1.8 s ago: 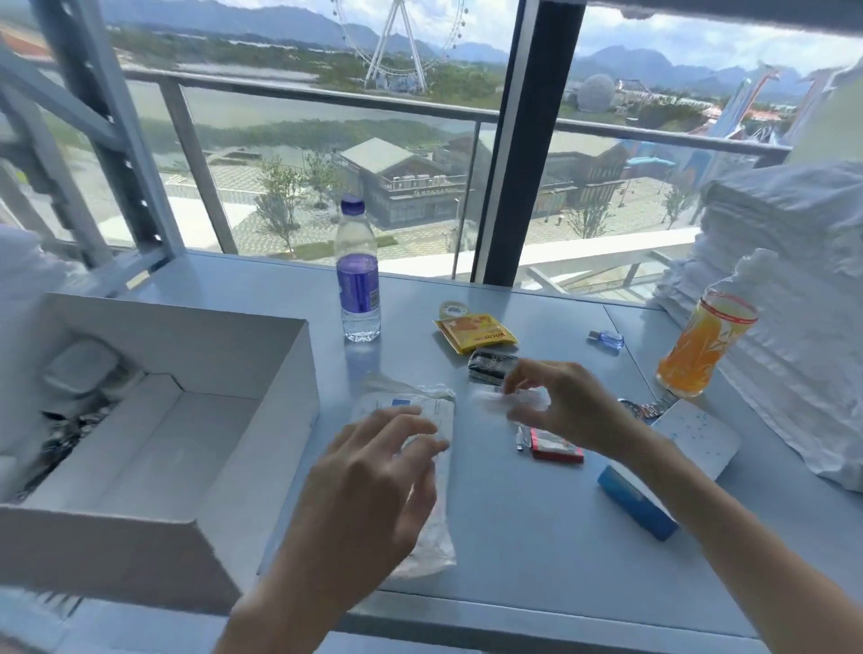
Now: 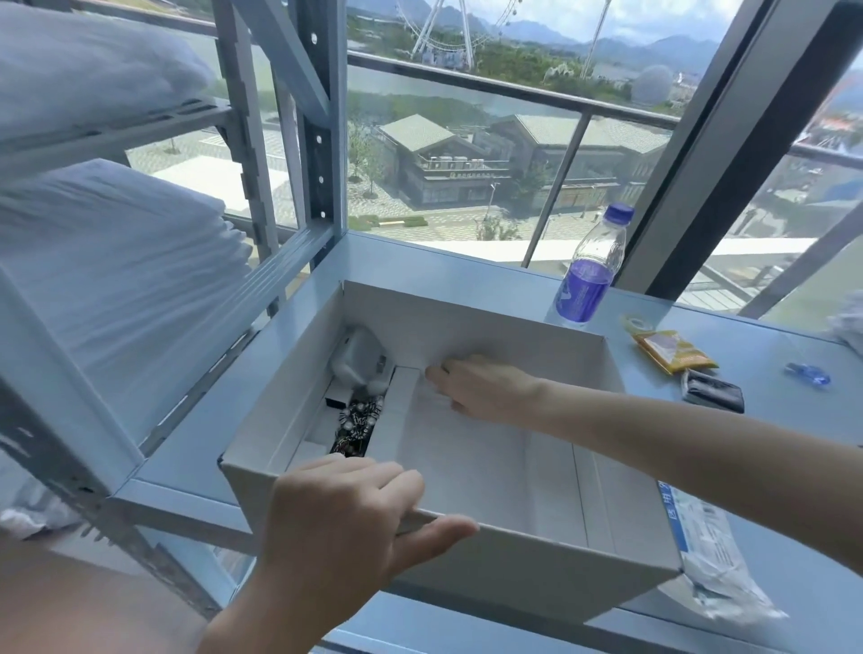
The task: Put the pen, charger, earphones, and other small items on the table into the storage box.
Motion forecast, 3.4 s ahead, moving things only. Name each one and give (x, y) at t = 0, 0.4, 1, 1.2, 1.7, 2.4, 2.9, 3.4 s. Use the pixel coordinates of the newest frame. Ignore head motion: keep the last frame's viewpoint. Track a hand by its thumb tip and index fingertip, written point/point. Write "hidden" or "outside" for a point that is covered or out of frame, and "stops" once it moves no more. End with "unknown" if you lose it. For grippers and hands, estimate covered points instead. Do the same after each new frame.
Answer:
small clear plastic case: hidden (455, 391) (452, 396) (454, 394) (457, 408) stops
left hand: (475, 488)/(379, 514) (476, 493)/(378, 513) (477, 497)/(379, 514) (476, 493)/(378, 512) (477, 490)/(378, 512) (476, 493)/(377, 511) (466, 497)/(383, 518) (708, 552)/(665, 493)
right hand: (456, 379)/(449, 379) (449, 366)/(454, 349) (464, 385)/(462, 377) (471, 396)/(479, 389) (457, 421)/(463, 405) (461, 428)/(479, 408) (456, 412)/(478, 401) (744, 437)/(740, 430)

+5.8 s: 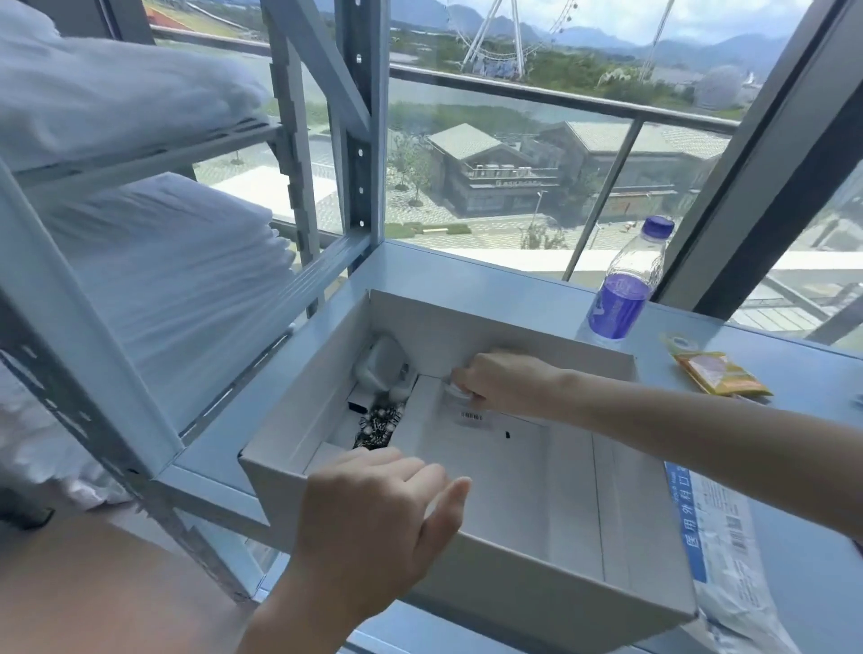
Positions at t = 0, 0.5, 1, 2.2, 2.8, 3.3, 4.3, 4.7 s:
white cardboard storage box: (472, 458) (471, 461) (460, 459) (526, 456) stops
left hand: (455, 455)/(413, 506) (454, 453)/(407, 509) (448, 463)/(406, 515) (843, 589)/(783, 507) (846, 577)/(789, 496) (841, 575)/(786, 500) (808, 576)/(769, 532) (799, 559)/(767, 521)

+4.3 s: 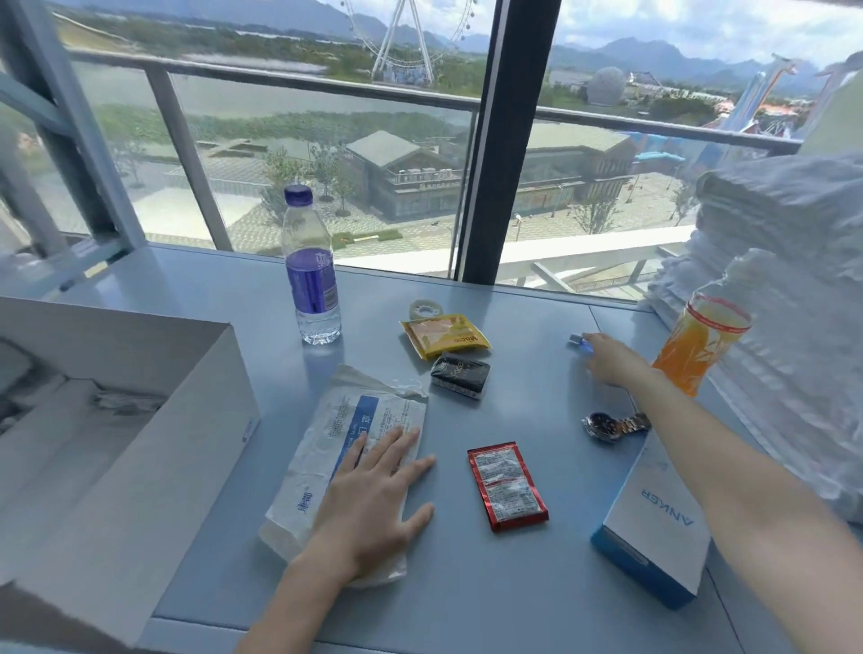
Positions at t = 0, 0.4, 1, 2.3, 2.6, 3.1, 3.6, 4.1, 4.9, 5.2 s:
small blue bottle with white cap: (581, 344) (561, 376) (303, 327) (174, 410) stops
metal wristwatch: (604, 426) (604, 426) (604, 426) (604, 426) (604, 426) (604, 426) (599, 424) (590, 414) (41, 270) outside
white cardboard storage box: (101, 452) (101, 452) (101, 452) (43, 466) (73, 455) stops
left hand: (432, 510)/(429, 476) (426, 496)/(430, 465) (233, 437)/(232, 401) outside outside (371, 527)/(392, 490) (450, 537)/(445, 515) (445, 509)/(451, 480) (64, 366)/(40, 342) outside
right hand: (592, 356)/(584, 336) (553, 371)/(553, 369) (296, 317)/(296, 301) (179, 381)/(182, 386) (140, 342)/(151, 343) (552, 399)/(549, 399) (614, 424)/(573, 407) (581, 416)/(574, 410) (43, 245)/(46, 227) outside

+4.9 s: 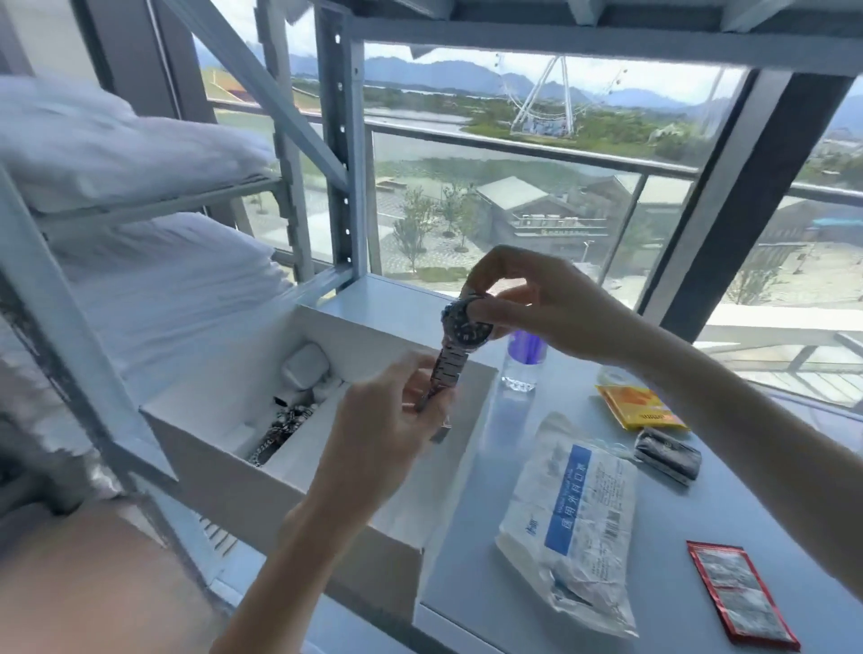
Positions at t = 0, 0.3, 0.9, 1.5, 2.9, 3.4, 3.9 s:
metal wristwatch: (464, 326) (325, 327) (277, 399) (291, 413) stops
red and silver sachet: (739, 593) (739, 593) (739, 593) (739, 593) (739, 593) (728, 584) (715, 515)
left hand: (454, 394)/(459, 377) (266, 401)/(272, 381) (197, 411)/(229, 387) (200, 411)/(231, 391) (612, 599)/(591, 552) (620, 598)/(592, 543) (690, 533)/(666, 446)
right hand: (470, 309)/(470, 296) (324, 307)/(334, 299) (280, 383)/(290, 387) (298, 404)/(308, 397) (763, 583)/(749, 578) (743, 643)/(717, 593) (756, 495)/(747, 490)

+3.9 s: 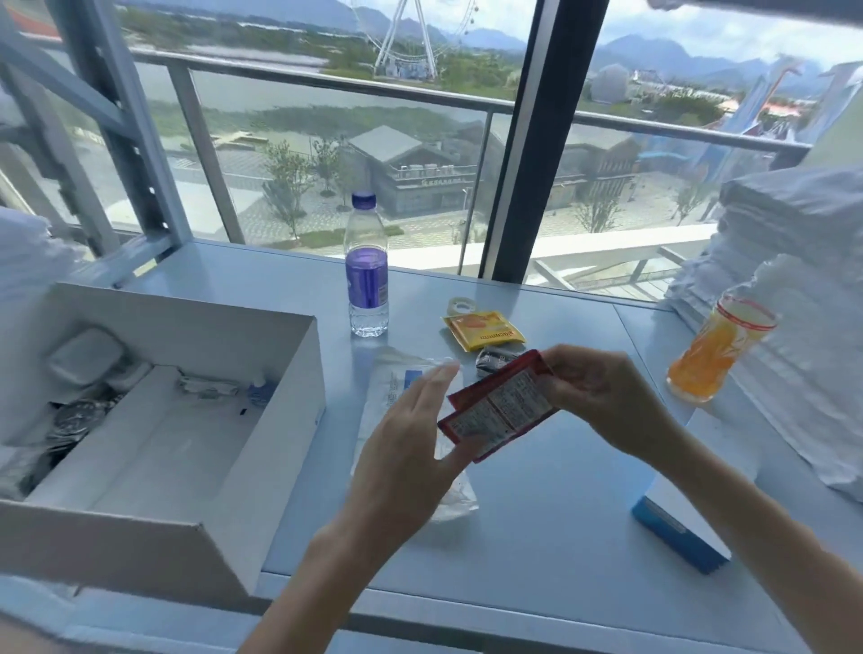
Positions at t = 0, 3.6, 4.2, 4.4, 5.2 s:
red and silver sachet: (500, 406) outside stops
black tissue pack: (495, 360) hidden (502, 376) (506, 392) (53, 329)
white cardboard storage box: (155, 438) (155, 438) (155, 438) (155, 438) (104, 439)
left hand: (484, 428)/(462, 356) (273, 454)/(286, 427) (442, 497)/(424, 465) (447, 498)/(438, 435) (199, 526)/(191, 536)
right hand: (536, 381)/(521, 378) (375, 330)/(374, 324) (511, 397)/(513, 384) (510, 410)/(522, 396) (40, 368)/(39, 280)

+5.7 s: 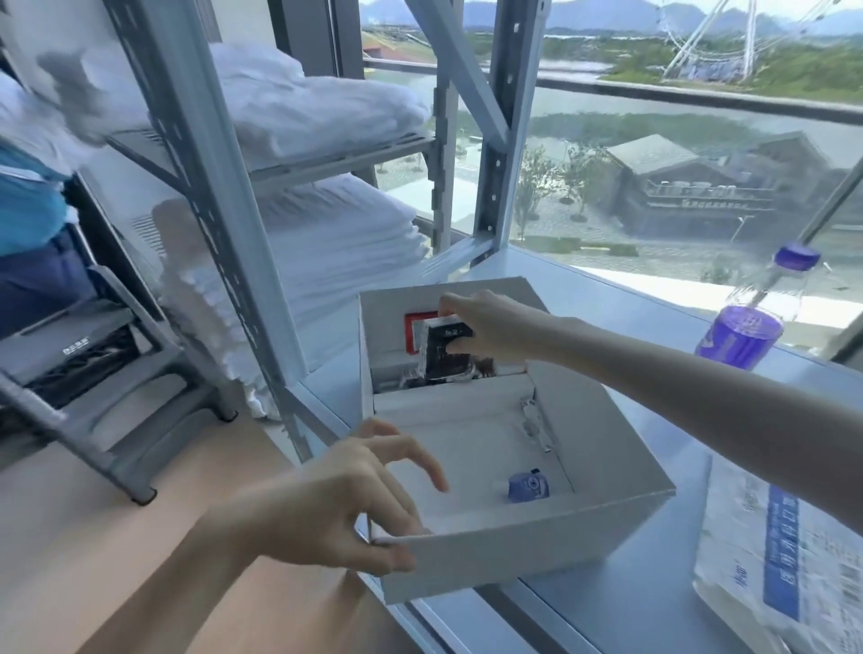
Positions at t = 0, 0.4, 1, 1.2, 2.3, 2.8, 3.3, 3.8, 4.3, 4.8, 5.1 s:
small blue bottle with white cap: (526, 487) (526, 487) (526, 487) (526, 487) hidden (539, 490) (557, 481) stops
black tissue pack: (446, 348) (417, 324) (408, 324) (408, 324) (463, 306) stops
white cardboard storage box: (492, 438) (445, 416) (460, 423) (462, 426) (462, 435) (463, 436) (439, 419) (484, 421) (492, 403) stops
left hand: (426, 556)/(413, 568) (353, 470)/(377, 461) (384, 359)/(390, 368) (386, 357)/(393, 364) (422, 376)/(433, 384) (425, 374)/(435, 380) (370, 566)/(437, 498) (421, 484)/(442, 485) (469, 486)/(520, 456) outside (827, 609)/(817, 536)
right hand: (450, 344)/(442, 314) (426, 308)/(422, 291) (409, 310)/(409, 291) (422, 319)/(413, 290) unknown

